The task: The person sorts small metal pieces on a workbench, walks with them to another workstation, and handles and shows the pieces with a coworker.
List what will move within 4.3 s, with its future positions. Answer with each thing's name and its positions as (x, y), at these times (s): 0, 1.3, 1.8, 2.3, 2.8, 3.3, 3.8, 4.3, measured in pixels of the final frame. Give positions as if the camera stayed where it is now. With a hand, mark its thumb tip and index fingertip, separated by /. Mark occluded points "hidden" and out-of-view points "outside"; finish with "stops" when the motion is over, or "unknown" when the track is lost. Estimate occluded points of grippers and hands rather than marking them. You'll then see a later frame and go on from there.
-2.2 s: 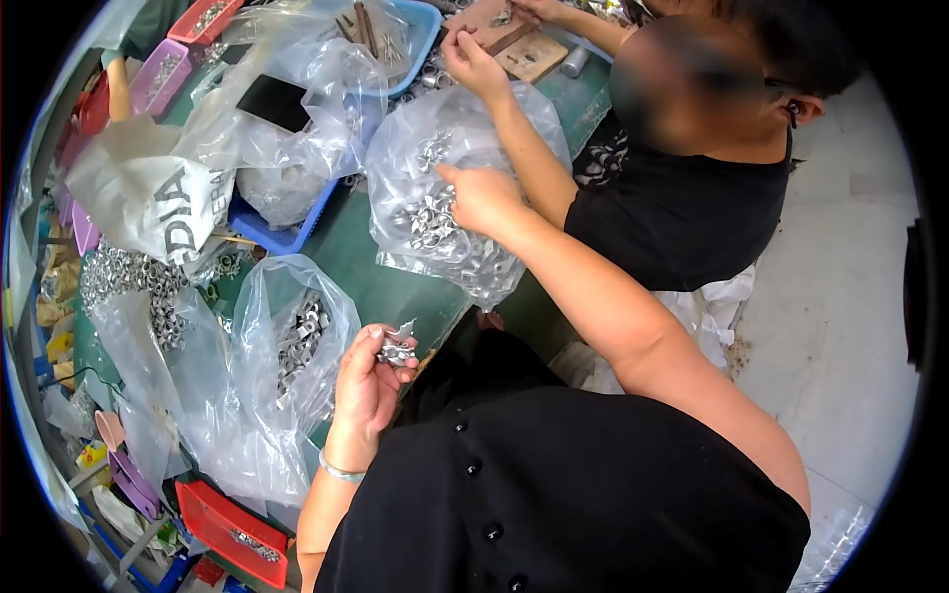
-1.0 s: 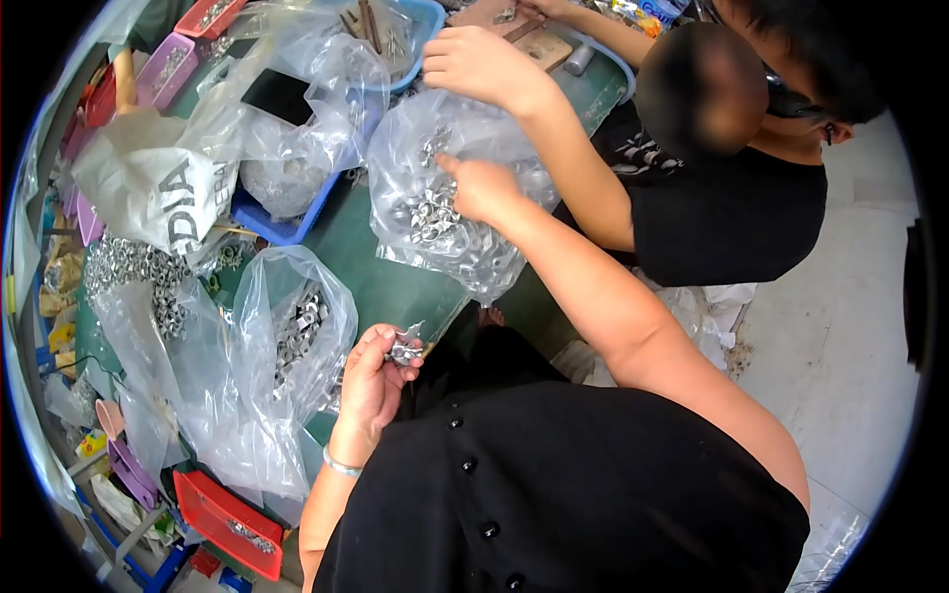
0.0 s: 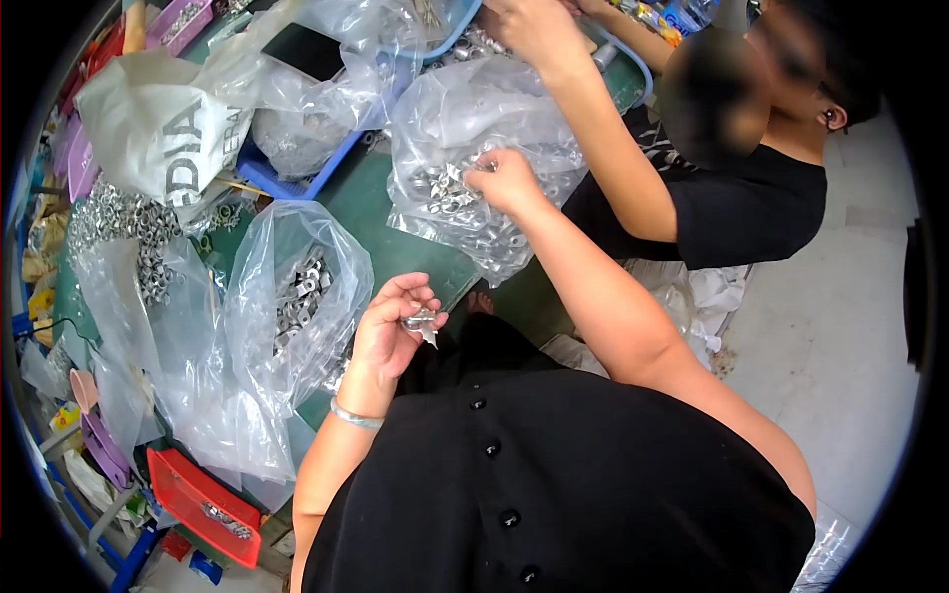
bunch of silver metal ornaments: (421, 323) (418, 459) (339, 584) outside outside (323, 586) (323, 579) (327, 576)
handful of small silver metal pieces: (485, 166) (500, 344) (360, 551) (309, 569) (311, 554) (328, 533) (343, 540) (352, 545)
ornate silver metal piece: hidden (387, 370) (302, 569) (267, 587) (267, 574) (277, 556) (282, 555) (288, 555)
left hand: (413, 300)/(421, 278) (373, 408)/(370, 382) (303, 572)/(296, 557) outside/(264, 580) (271, 588)/(270, 576) (266, 569)/(284, 562) (266, 563)/(286, 554) (268, 558)/(293, 552)
right hand: (467, 176)/(476, 169) (442, 347)/(411, 339) (330, 592)/(279, 557) (270, 589)/(250, 569) (264, 567)/(259, 554) (273, 547)/(281, 537) (282, 558)/(299, 545) (290, 565)/(309, 552)

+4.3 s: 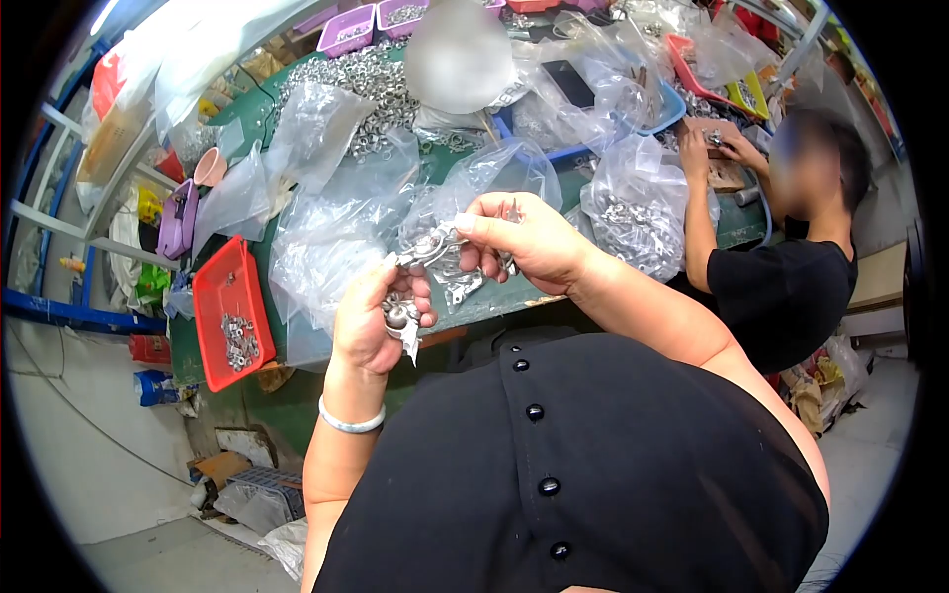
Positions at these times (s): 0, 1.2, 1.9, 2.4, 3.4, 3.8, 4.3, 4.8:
bunch of silver metal ornaments: (402, 320) (406, 338) (410, 340) (413, 339) (411, 335) (405, 333) (399, 336) (396, 341)
handful of small silver metal pieces: (506, 255) (509, 264) (509, 273) (508, 276) (504, 270) (500, 270) (493, 274) (489, 276)
ornate silver metal piece: (430, 246) (428, 257) (431, 261) (435, 263) (433, 260) (430, 259) (423, 267) (419, 269)
left hand: (384, 258)/(413, 268) (383, 265)/(415, 293) (389, 268)/(414, 295) (390, 265)/(419, 296) (393, 256)/(412, 298) (389, 256)/(411, 298) (384, 264)/(408, 301) (379, 271)/(404, 303)
right hand: (459, 223)/(466, 241) (469, 227)/(469, 246) (470, 241)/(471, 259) (471, 243)/(472, 260) (465, 234)/(467, 259) (462, 235)/(463, 258) (456, 246)/(459, 260) (451, 256)/(452, 263)

